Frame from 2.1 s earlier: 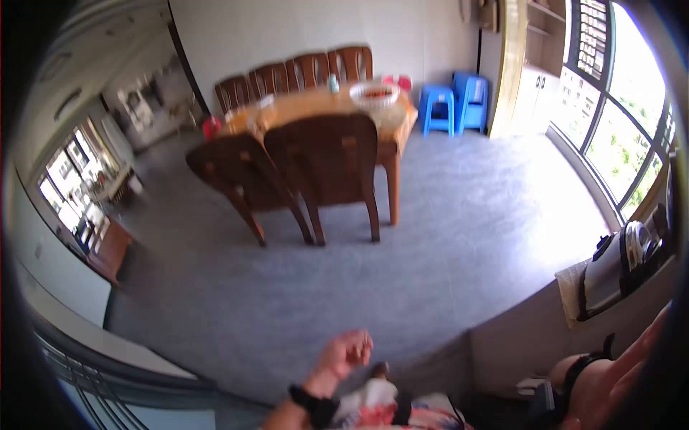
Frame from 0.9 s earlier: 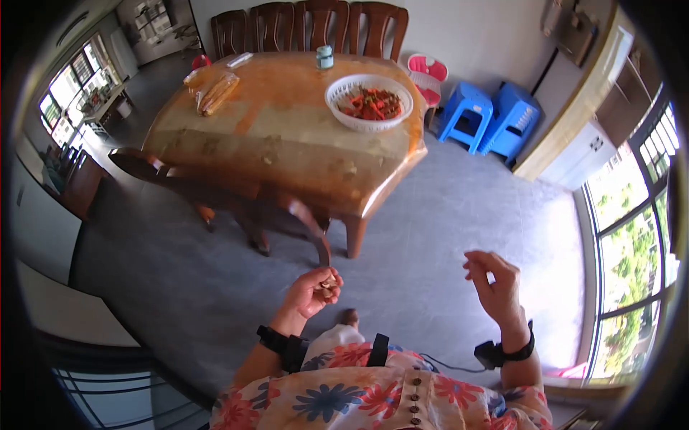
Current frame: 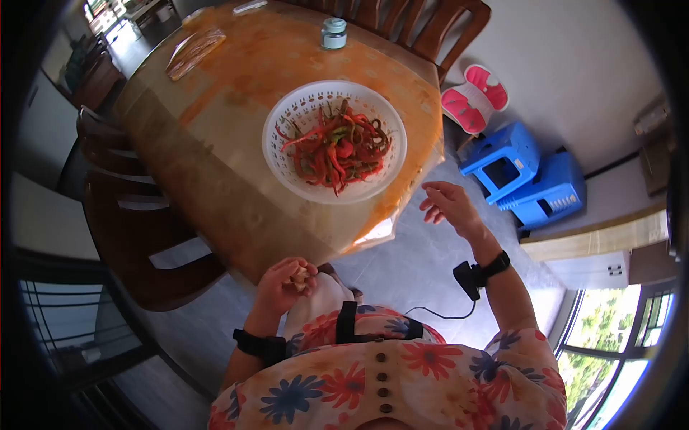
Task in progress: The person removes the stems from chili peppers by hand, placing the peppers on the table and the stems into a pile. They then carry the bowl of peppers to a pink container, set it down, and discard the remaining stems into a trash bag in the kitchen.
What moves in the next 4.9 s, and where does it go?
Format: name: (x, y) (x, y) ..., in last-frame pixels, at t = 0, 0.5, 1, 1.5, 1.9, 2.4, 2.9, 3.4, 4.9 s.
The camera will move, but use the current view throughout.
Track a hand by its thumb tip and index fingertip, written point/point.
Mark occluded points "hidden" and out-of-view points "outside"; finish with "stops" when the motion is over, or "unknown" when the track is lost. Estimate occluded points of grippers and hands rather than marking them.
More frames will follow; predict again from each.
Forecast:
white plastic colander of chili peppers: (335, 141) (324, 147) (270, 128) (270, 128) (270, 128) (263, 133) (268, 142) (268, 145) (268, 149)
handful of garlic cloves: (300, 278) (311, 250) (357, 176) (357, 157) (358, 144) stops
long red-brown chili pepper: hidden hidden hidden hidden hidden hidden (263, 130) (283, 158) (252, 193)
left hand: (293, 262)/(303, 263) (304, 230)/(311, 227) (364, 158)/(362, 155) (368, 132)/(357, 124) (359, 147)/(343, 138) (329, 146)/(324, 144) (321, 167)/(314, 160) (315, 163)/(309, 159) (265, 183)/(260, 176)
right hand: (431, 190)/(423, 189) (384, 138)/(377, 145) (386, 132)/(380, 143) (387, 119)/(381, 128) (383, 118)/(382, 126) (325, 84)/(326, 88) (290, 106)/(286, 107) (286, 112)/(275, 117) (311, 144)/(302, 143)

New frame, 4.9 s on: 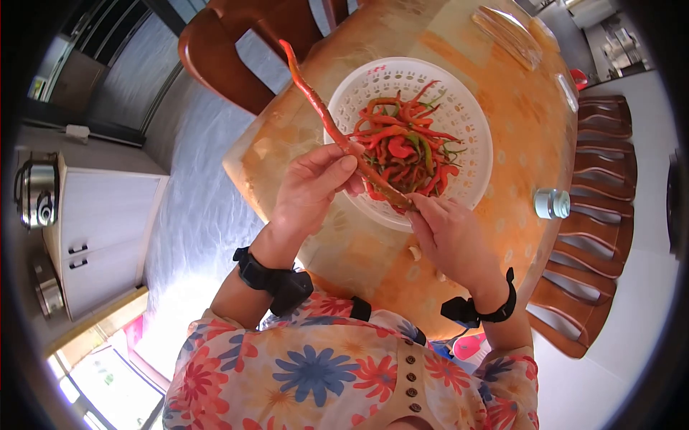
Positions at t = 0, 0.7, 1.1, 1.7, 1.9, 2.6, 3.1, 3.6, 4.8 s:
long red-brown chili pepper: (340, 138) (319, 150) (304, 148) (333, 162) stops
long green chili pepper with red tip: hidden hidden hidden (424, 147) (419, 120) (349, 141) (365, 153) (318, 159) hidden
left hand: (348, 160)/(360, 150) (315, 165)/(330, 160) (301, 165)/(318, 159) (330, 196)/(329, 180) (308, 182)/(310, 169) (382, 170)/(383, 173) (379, 187)/(382, 192) (347, 195)/(354, 201) (374, 206)/(382, 193)
right hand: (412, 216)/(414, 203) (374, 249)/(369, 243) (387, 262)/(379, 256) (429, 164)/(437, 160) (450, 159)/(453, 156) (404, 211)/(400, 212) (396, 232)/(402, 231) (400, 268)/(401, 267) (406, 208)/(406, 211)

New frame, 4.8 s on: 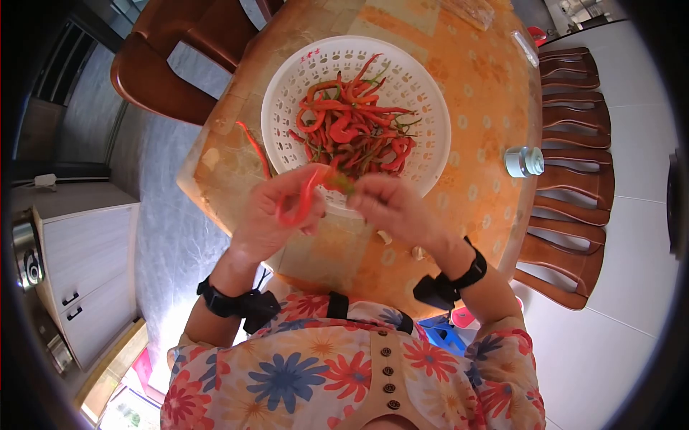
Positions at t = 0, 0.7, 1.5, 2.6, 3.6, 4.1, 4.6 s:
curved red chili pepper with green end: (309, 193) (322, 231) (300, 216) (305, 214) hidden hidden (308, 218)
thin orange chili pepper with green tip: hidden hidden hidden hidden (318, 214) (331, 215) (265, 205)
left hand: (319, 202)/(327, 186) (367, 243)/(370, 241) (312, 229)/(312, 222) (303, 229)/(305, 220) (328, 222)/(341, 216) (340, 245)/(346, 239) (290, 227)/(292, 226)
right hand: (357, 196)/(359, 199) (379, 269)/(370, 264) (383, 119)/(377, 106) (331, 151)/(344, 143) (352, 237)/(344, 243) (365, 272)/(367, 265) (380, 222)/(394, 234)

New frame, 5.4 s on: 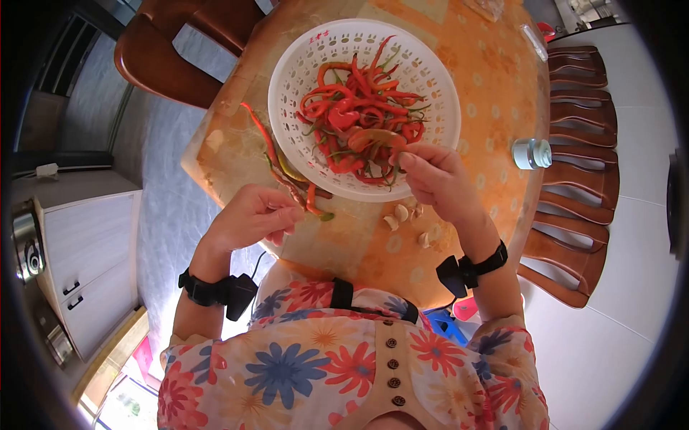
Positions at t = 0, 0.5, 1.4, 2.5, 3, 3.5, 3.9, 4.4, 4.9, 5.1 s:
bent orange-red chili pepper: (371, 138) (339, 223) (269, 184) stops
curly brownish chili pepper: hidden hidden hidden (399, 146) (422, 138) (417, 151) (349, 238) (334, 243) (326, 258) (315, 243)
left hand: (299, 212)/(302, 218) (355, 215)/(363, 194) (290, 195)/(291, 202) (277, 197)/(270, 214) (293, 199)/(280, 216) (277, 198)/(272, 210) (332, 221)/(334, 213) (330, 246)/(340, 234) (340, 257)/(346, 246) (341, 238)/(346, 234)
right hand: (403, 158)/(398, 167) (380, 216)/(372, 234) (421, 176)/(429, 186) (407, 145)/(400, 138) (427, 113)/(410, 113) (412, 128)/(393, 137) (341, 210)/(338, 225) (351, 239)/(344, 255) (362, 259)/(356, 271) (363, 252)/(353, 263)

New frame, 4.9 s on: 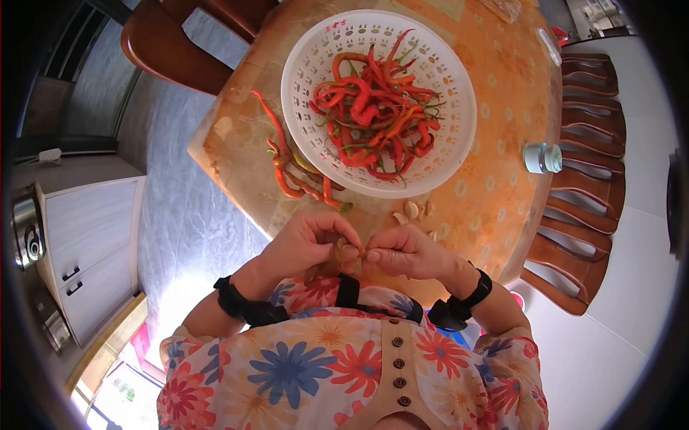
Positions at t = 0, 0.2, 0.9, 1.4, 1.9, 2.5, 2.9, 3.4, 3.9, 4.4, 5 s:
curly brownish chili pepper: (336, 255) (326, 238) (304, 168) (304, 168) (304, 168) (304, 168) (304, 168) (304, 168) (304, 168) hidden hidden
curled red and olive chili pepper: hidden hidden (358, 135) (374, 110) (351, 192) (354, 219) (351, 240) (331, 226) (332, 231) (321, 192) (317, 184)
left hand: (350, 254)/(357, 243) (353, 235)/(357, 230) (305, 207)/(306, 188) (307, 210)/(315, 199) (358, 203)/(372, 193) (356, 230)/(362, 222) (351, 260)/(356, 252) (359, 254)/(357, 241) (358, 262)/(356, 251) (337, 215)/(338, 201) (309, 198)/(308, 173)
right hand: (373, 257)/(365, 269) (376, 251)/(363, 261) (369, 130)/(369, 128) (391, 96)/(388, 88) (409, 182)/(392, 177) (388, 243)/(388, 249) (390, 286)/(388, 284) (378, 260)/(373, 257) (378, 273)/(373, 272) (449, 187)/(443, 185) (380, 121)/(377, 116)

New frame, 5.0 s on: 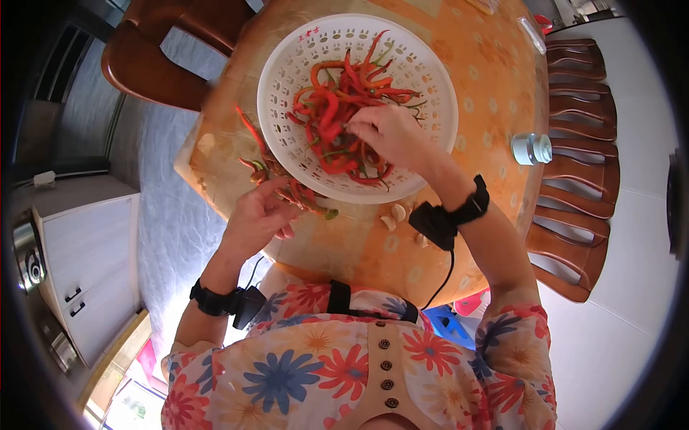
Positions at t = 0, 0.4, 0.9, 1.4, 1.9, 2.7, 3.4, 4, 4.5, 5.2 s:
long wavy bright red chili pepper: hidden (358, 117) (347, 105) (348, 66) (271, 130) (269, 141) (202, 145) (236, 188) (269, 198) (285, 202)
left hand: (292, 209)/(291, 184) (292, 208)/(296, 188) (293, 207)/(295, 189) (279, 195)/(286, 183) (290, 135)/(308, 118) (278, 153)/(288, 131) (235, 164)/(239, 137) (273, 215)/(277, 201) (288, 255)/(297, 241) (313, 231)/(316, 232)
right hand: (356, 128)/(353, 123) (392, 121)/(382, 112) (394, 106)/(396, 99) (428, 90)/(429, 84) (353, 141)/(356, 125) (364, 167)/(358, 158) (293, 168)/(289, 151) (316, 236)/(320, 230) (325, 276)/(325, 266) (444, 147)/(444, 172)

